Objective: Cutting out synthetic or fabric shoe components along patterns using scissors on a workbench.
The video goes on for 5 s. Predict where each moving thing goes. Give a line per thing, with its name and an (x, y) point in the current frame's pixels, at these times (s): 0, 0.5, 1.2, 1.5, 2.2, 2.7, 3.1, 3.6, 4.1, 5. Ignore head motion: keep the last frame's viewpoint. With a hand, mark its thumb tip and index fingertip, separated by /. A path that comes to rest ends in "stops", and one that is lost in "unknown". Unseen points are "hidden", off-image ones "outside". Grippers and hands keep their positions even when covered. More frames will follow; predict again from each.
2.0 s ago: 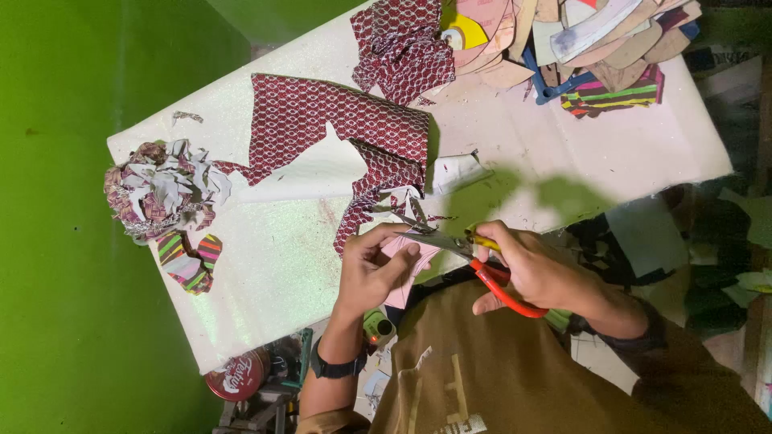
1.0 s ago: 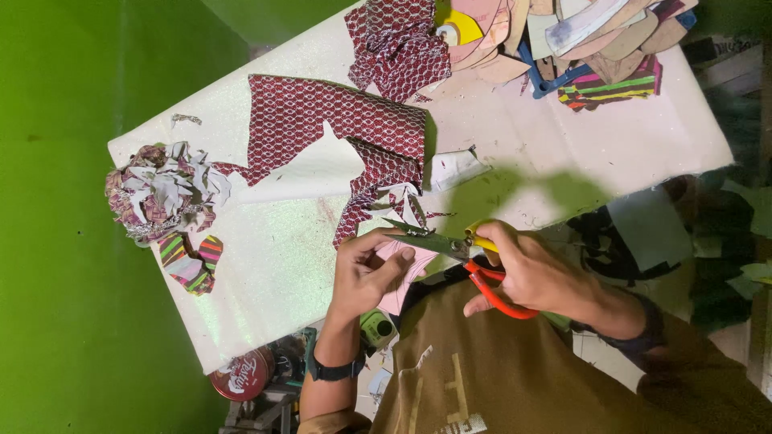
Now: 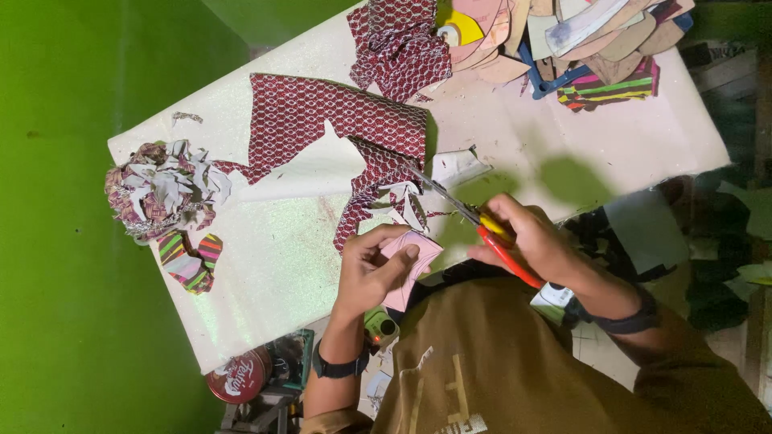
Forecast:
scissors with red and yellow handles: (475, 218) (418, 216) (384, 224) (403, 217) stops
pink curved pattern template: (408, 265) (339, 256) (289, 260) (287, 281) (296, 290) (348, 251) (369, 210) (356, 230) (366, 217) (306, 270)
small maroon patterned fabric cutout: (416, 235) (362, 236) (296, 238) (295, 277) (318, 240) (376, 200) (404, 75) outside (380, 1) hidden
left hand: (412, 250)/(415, 240) (322, 225)/(323, 216) (269, 229)/(284, 221) (280, 254)/(293, 247) (295, 260)/(302, 267) (349, 225)/(354, 228) (356, 185)/(362, 192) (337, 206)/(345, 217) (346, 192)/(353, 202) (294, 251)/(300, 253)
right hand: (471, 257)/(487, 220) (432, 228)/(433, 205) (398, 234)/(397, 213) (318, 260)/(306, 236) (345, 232)/(343, 225) (400, 197)/(398, 193) (427, 72)/(428, 69) outside (426, 72)/(429, 62) (316, 265)/(313, 247)

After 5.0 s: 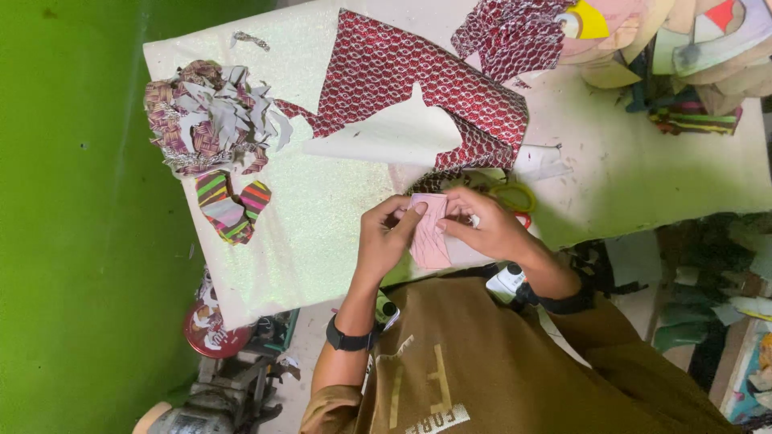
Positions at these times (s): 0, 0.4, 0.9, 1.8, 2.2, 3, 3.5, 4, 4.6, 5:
pink curved pattern template: (428, 230) (511, 214) (508, 257) (442, 216) (434, 192) (402, 201) (394, 205) (389, 213) (392, 221) (408, 185)
large maroon patterned fabric sheet: (422, 96) (422, 96) (395, 105) (395, 106) (399, 110) (394, 111) (392, 115) stops
left hand: (421, 208)/(423, 212) (389, 191)/(394, 191) (417, 186)/(410, 176) (418, 227)/(425, 218) (397, 224)/(390, 222) (363, 215)/(379, 200) (351, 222)/(369, 203) (366, 234)/(367, 208) (363, 250)/(359, 217) (359, 286)/(372, 245)
right hand: (440, 227)/(439, 208) (525, 202)/(528, 200) (519, 248)/(524, 251) (460, 199)/(456, 194) (461, 185)/(458, 182) (435, 196)/(431, 186) (428, 202)/(421, 196) (425, 213)/(418, 204) (428, 212)/(419, 207) (438, 178)/(417, 178)

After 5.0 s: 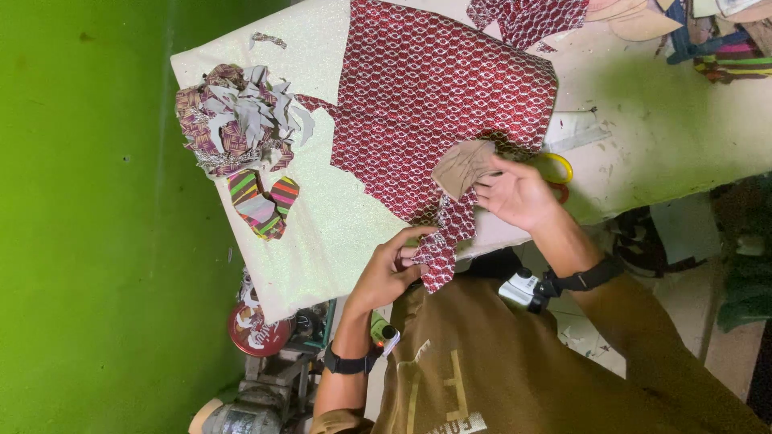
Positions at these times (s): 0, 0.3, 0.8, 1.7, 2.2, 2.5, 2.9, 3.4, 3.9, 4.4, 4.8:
pink curved pattern template: (463, 166) (469, 142) (440, 182) (464, 179) (446, 209) (451, 215) (451, 213) (451, 215) (450, 216) (457, 217) (463, 222)
large maroon patterned fabric sheet: (440, 102) (431, 85) (425, 96) (431, 103) (430, 104) (427, 103) (428, 104) (428, 102) (433, 102) stops
left hand: (422, 270)/(434, 227) (415, 276)/(423, 228) (427, 233)/(407, 194) (429, 239)/(432, 233) (429, 230)/(416, 230) (432, 242)/(414, 237) (417, 250)/(418, 208) (438, 240)/(423, 189) (438, 240)/(422, 185) (441, 242)/(428, 187) (448, 244)/(429, 193)
right hand: (496, 157)/(472, 158) (507, 128)/(481, 122) (480, 164)/(461, 160) (501, 159)/(487, 158) (482, 190)/(469, 191) (487, 200)/(474, 199) (485, 201)/(476, 200) (482, 205)/(476, 202) (483, 203)/(479, 202) (493, 197)/(489, 184) (491, 206)/(484, 202)

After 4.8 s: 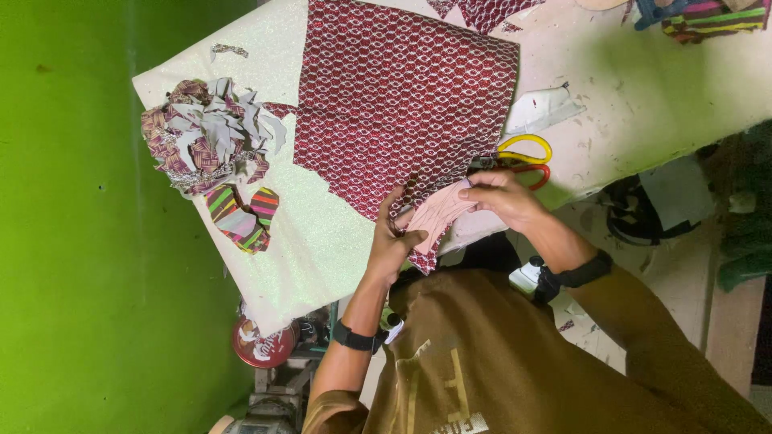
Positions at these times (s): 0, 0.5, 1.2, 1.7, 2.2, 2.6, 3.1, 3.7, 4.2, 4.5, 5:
pink curved pattern template: (438, 213) (441, 212) (434, 213) (435, 201) (440, 192) (452, 189) (473, 173) (445, 159) (442, 172) (446, 194) (442, 216)
large maroon patterned fabric sheet: (401, 96) (396, 96) (392, 105) (391, 102) (400, 100) (409, 91) (415, 92) (393, 110) (394, 104) (394, 108) (399, 112)
left hand: (424, 237)/(401, 188) (409, 231)/(411, 219) (397, 210)/(422, 216) (411, 216)/(412, 204) (420, 209)/(411, 193) (433, 213)/(422, 188) (434, 261)/(441, 241) (358, 229)/(354, 224) (355, 234)/(343, 229) (347, 235)/(348, 213) (345, 257)/(354, 223)
right hand: (465, 194)/(459, 191) (465, 190)/(457, 184) (455, 189)/(449, 180) (452, 180)/(450, 168) (460, 169)/(459, 157) (475, 165)/(473, 155) (499, 152)/(498, 125) (476, 145)/(475, 133) (477, 159)/(476, 146) (474, 172)/(474, 166) (469, 189)/(467, 182)

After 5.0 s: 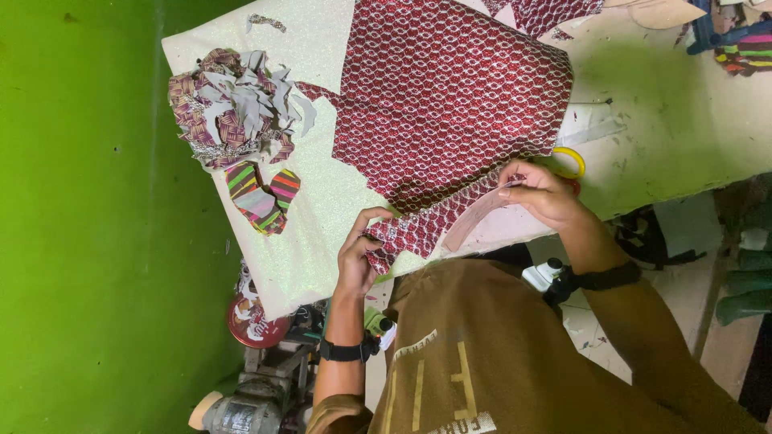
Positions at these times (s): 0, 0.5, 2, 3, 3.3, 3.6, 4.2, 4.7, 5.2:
pink curved pattern template: (474, 216) (461, 201) (483, 235) (507, 197) (486, 200) (470, 234) (467, 237) (406, 207) (303, 237)
large maroon patterned fabric sheet: (446, 106) (443, 98) (441, 110) (437, 127) (431, 123) (423, 129) (412, 129) (385, 112) (246, 194)
left hand: (375, 247)/(387, 213) (335, 212)/(382, 198) (420, 211)/(437, 211) (418, 234)/(415, 218) (422, 250)/(423, 233) (441, 262)/(450, 252) (429, 259)/(441, 245) (373, 210)/(369, 202) (254, 256)/(228, 228)
right hand: (505, 192)/(504, 184) (496, 182)/(495, 177) (491, 228)/(483, 223) (535, 174)/(530, 163) (511, 186)/(507, 184) (493, 208)/(490, 201) (481, 210)/(479, 203) (419, 178)/(419, 169) (318, 195)/(315, 182)

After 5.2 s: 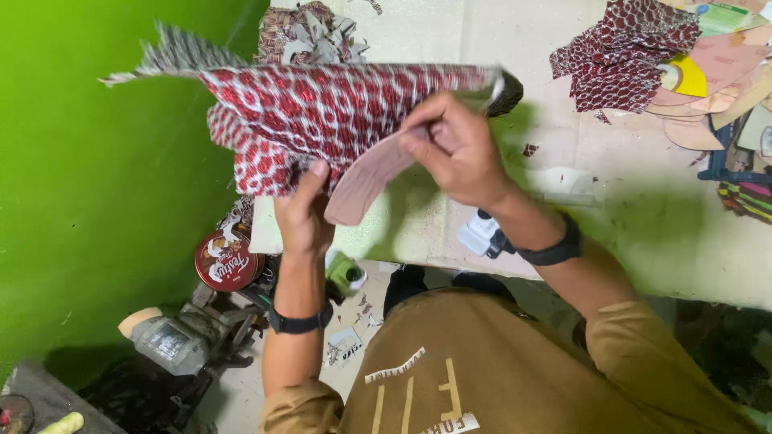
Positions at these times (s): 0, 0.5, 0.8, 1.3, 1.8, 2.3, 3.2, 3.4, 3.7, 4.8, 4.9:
pink curved pattern template: (372, 171) (410, 229) (407, 224) (408, 250) (414, 265) (414, 269) (414, 274) (415, 279) (414, 275) (410, 276) (405, 278)
large maroon patterned fabric sheet: (344, 111) (412, 154) (414, 157) (419, 160) (412, 163) (406, 170) stops
left hand: (319, 167)/(303, 134) (361, 229)/(371, 223) (366, 241)/(379, 233) (362, 273)/(383, 257) (404, 276)/(403, 266) (396, 285)/(405, 266) (379, 292)/(403, 272) (412, 281)/(418, 274) (409, 278)/(414, 270) (411, 272)/(411, 272) (408, 273)/(409, 276)
right hand: (404, 144)/(409, 131) (433, 209)/(436, 203) (437, 210)/(438, 206) (433, 233)/(437, 228) (436, 251)/(444, 249) (441, 256)/(442, 253) (441, 262)/(441, 262) (438, 265)/(440, 264) (439, 263)/(439, 263) (436, 263)/(440, 262) (446, 262)/(448, 260)

